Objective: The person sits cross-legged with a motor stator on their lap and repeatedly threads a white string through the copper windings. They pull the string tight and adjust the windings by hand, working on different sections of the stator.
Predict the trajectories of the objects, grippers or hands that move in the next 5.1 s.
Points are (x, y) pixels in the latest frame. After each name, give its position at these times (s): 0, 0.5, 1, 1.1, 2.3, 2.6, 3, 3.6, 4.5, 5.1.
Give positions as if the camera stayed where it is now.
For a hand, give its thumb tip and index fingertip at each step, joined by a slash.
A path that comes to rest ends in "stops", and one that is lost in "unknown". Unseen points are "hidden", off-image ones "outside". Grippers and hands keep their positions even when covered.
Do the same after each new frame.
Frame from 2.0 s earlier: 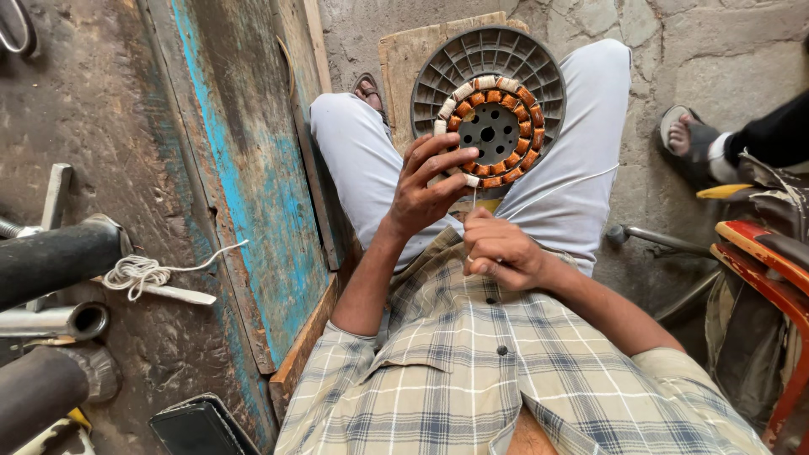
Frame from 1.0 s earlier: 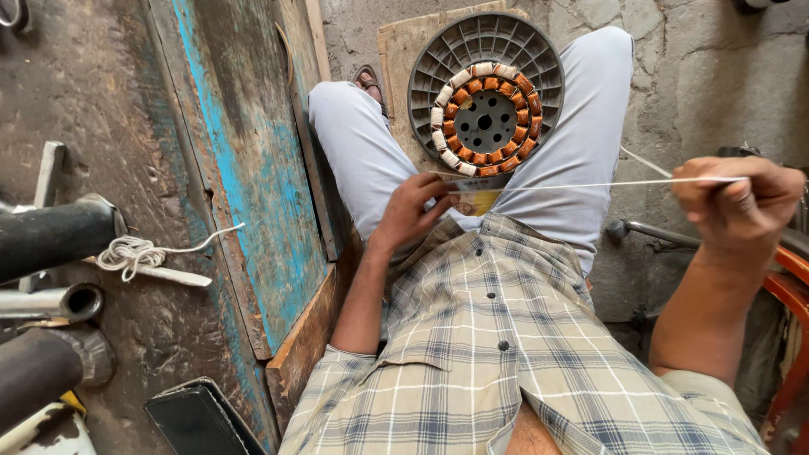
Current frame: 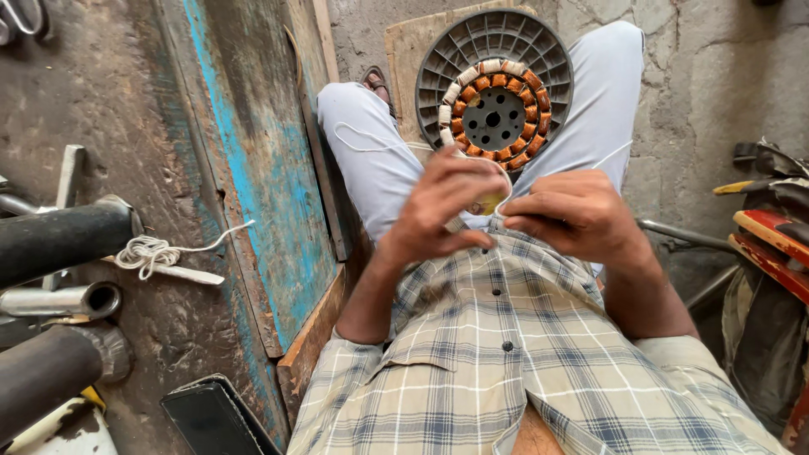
long white lacing string: (503, 192) (476, 189) (428, 112) (459, 143) (439, 155) (446, 192) (445, 185) (389, 168) (467, 195) (458, 189)
left hand: (483, 240)/(486, 189) (481, 217)/(479, 170) (340, 115)/(329, 112) (441, 157)/(427, 134) (397, 166)/(374, 140) (437, 202)/(445, 185) (423, 203)/(432, 190) (454, 219)/(475, 211) (434, 205)/(436, 197) (446, 195)/(454, 188)
right hand: (516, 224)/(520, 210) (498, 207)/(504, 194) (511, 144)/(515, 136) (474, 179)/(478, 167) (479, 190)/(480, 183) (470, 196)/(474, 181) (502, 156)/(502, 143) (534, 165)/(529, 155) (517, 179)/(529, 158) (469, 192)/(471, 185)

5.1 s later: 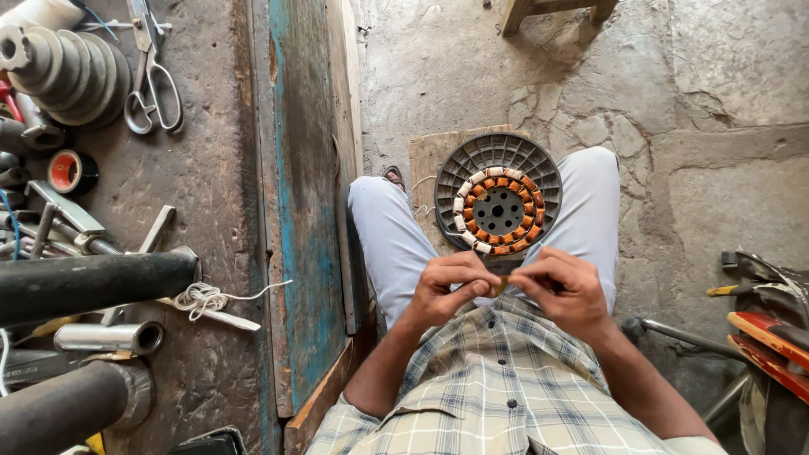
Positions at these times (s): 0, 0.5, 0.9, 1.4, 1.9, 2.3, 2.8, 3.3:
long white lacing string: (503, 282) (525, 277) (487, 221) (485, 229) (482, 232) (481, 234) (484, 234) (485, 242)
left hand: (490, 287)/(499, 281) (514, 276)/(519, 274) (527, 257)/(526, 252) (503, 253)/(501, 248) (499, 256)/(499, 253) (497, 258)/(497, 255) (501, 256)/(500, 253) (521, 272)/(523, 257)
right hand: (514, 286)/(516, 279) (528, 276)/(545, 267) (555, 248)/(565, 244) (552, 238)/(566, 239) (548, 239)/(560, 238) (561, 240)/(575, 244) (551, 261)/(564, 263) (544, 248)/(542, 238)

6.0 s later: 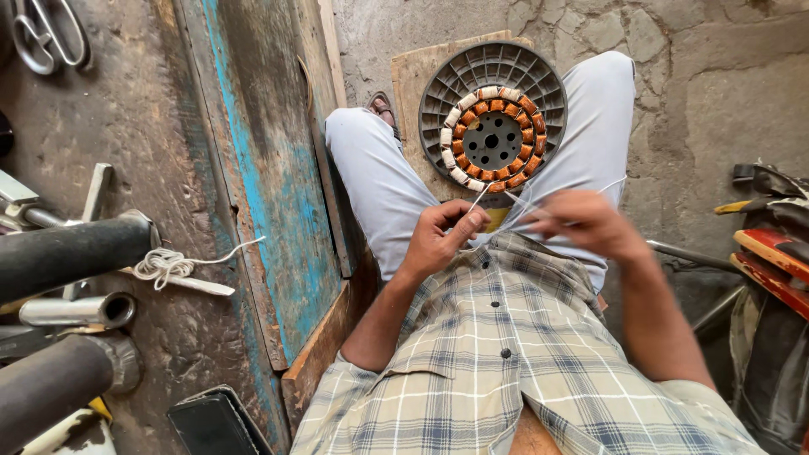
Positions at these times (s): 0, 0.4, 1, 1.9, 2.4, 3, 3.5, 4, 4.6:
long white lacing string: (506, 221) (584, 181) (471, 208) (471, 201) (476, 173) (459, 179) (453, 195) (453, 196) (466, 252)
left hand: (477, 218)/(485, 219) (469, 218)/(478, 218) (466, 231)/(474, 220) (440, 194)/(440, 181) (456, 205)/(450, 191) (443, 208)/(436, 199) (442, 228)/(438, 222) stops
right hand: (559, 206)/(553, 200) (664, 134)/(711, 97) (544, 184)/(554, 175) (461, 223)/(467, 222) (466, 195)/(470, 196) (452, 195)/(455, 196) (447, 210)/(450, 211) (454, 211)/(457, 201) (478, 293)/(472, 285)

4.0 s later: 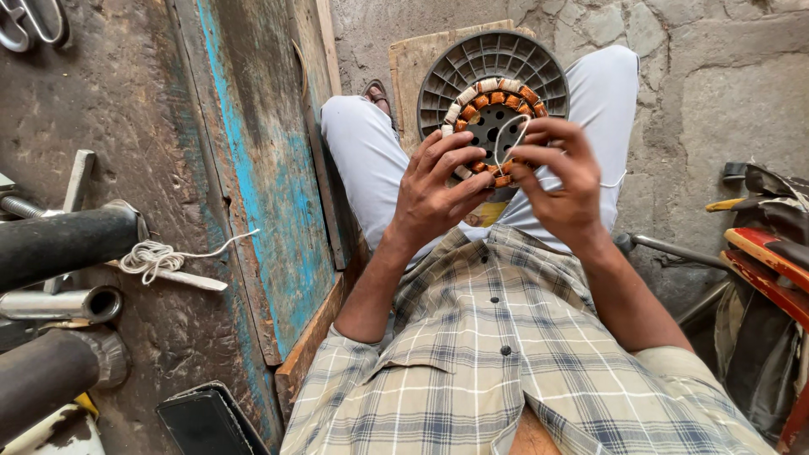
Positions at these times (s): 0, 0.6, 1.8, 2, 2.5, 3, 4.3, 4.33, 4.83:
long white lacing string: (512, 145) (512, 225) (531, 236) (526, 236) (552, 227) (547, 220) (587, 199) (588, 200) (539, 203)
left hand: (493, 194)/(489, 180) (494, 194)/(488, 178) (493, 187)/(487, 175) (491, 190)/(487, 178) (569, 434)/outside (606, 404)/(596, 442) (485, 232)/(485, 219) (485, 232)/(488, 218) (493, 246)/(497, 245)
right hand: (515, 164)/(522, 149) (528, 276)/(519, 266) (451, 287)/(458, 269) (460, 275)/(467, 269) (463, 253)/(470, 255) (459, 244)/(469, 244) (687, 176)/(681, 170) (701, 172)/(696, 163) (527, 275)/(522, 212)

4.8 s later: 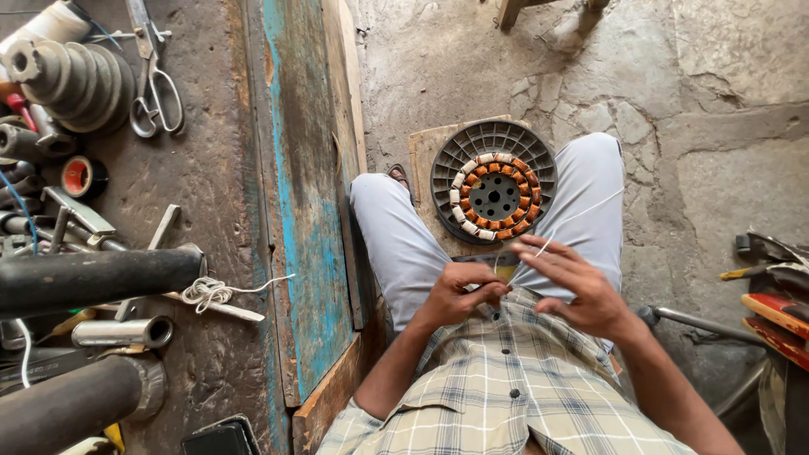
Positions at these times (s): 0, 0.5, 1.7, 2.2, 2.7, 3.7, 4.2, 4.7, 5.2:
long white lacing string: (541, 249) (622, 207) (612, 223) (573, 249) (560, 231) (589, 270) (544, 275) (504, 254) (511, 246)
left hand: (504, 290)/(509, 290) (417, 232)/(410, 235) (469, 262)/(467, 259) (520, 282)/(513, 242) (485, 271)/(489, 272) (438, 281)/(440, 283) (362, 284)/(375, 282) (493, 261)/(488, 247) (502, 249)/(497, 241)
right hand: (535, 311)/(525, 255) (805, 183)/(795, 176) outside (542, 300)/(516, 255) (662, 195)/(659, 186) (765, 252)/(761, 219) (663, 203)/(670, 188) (508, 255)/(507, 239) (522, 249)/(522, 236)

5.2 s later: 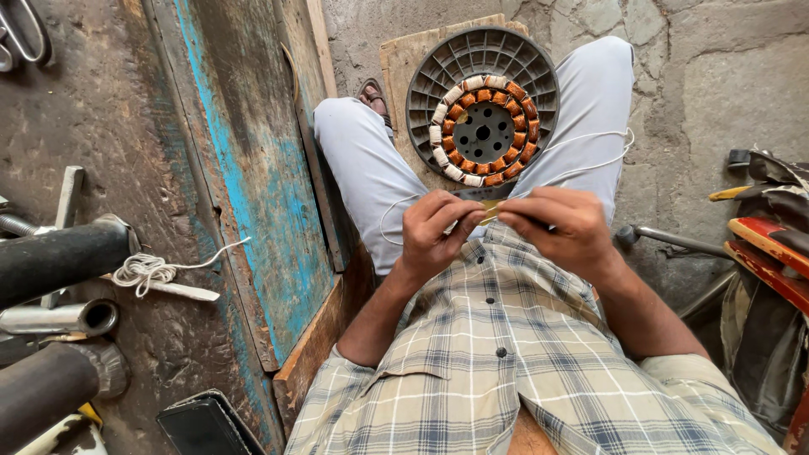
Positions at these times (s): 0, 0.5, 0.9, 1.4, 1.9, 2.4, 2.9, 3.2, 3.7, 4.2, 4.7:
long white lacing string: (493, 214) (493, 206) (497, 205) (524, 192) (491, 201) (488, 209) (484, 211) (406, 203) (469, 218) (470, 198) (519, 197)
left hand: (484, 215)/(478, 207) (460, 218)/(463, 220) (480, 201)/(477, 199) (516, 184)/(528, 183) (463, 205)/(469, 216) (453, 195)/(451, 205) (435, 189)/(427, 184) (493, 204)/(492, 192) (493, 227)/(491, 206) (473, 245)/(493, 239) (462, 214)/(473, 212)
right hand: (505, 217)/(506, 203) (516, 197)/(522, 186) (527, 188)/(541, 183) (549, 173)/(570, 175) (535, 164)/(553, 166) (534, 180)/(552, 182) (517, 154)/(523, 149) (501, 157)/(504, 147) (464, 269)/(457, 253) (520, 258)/(514, 233) (671, 132)/(691, 111)

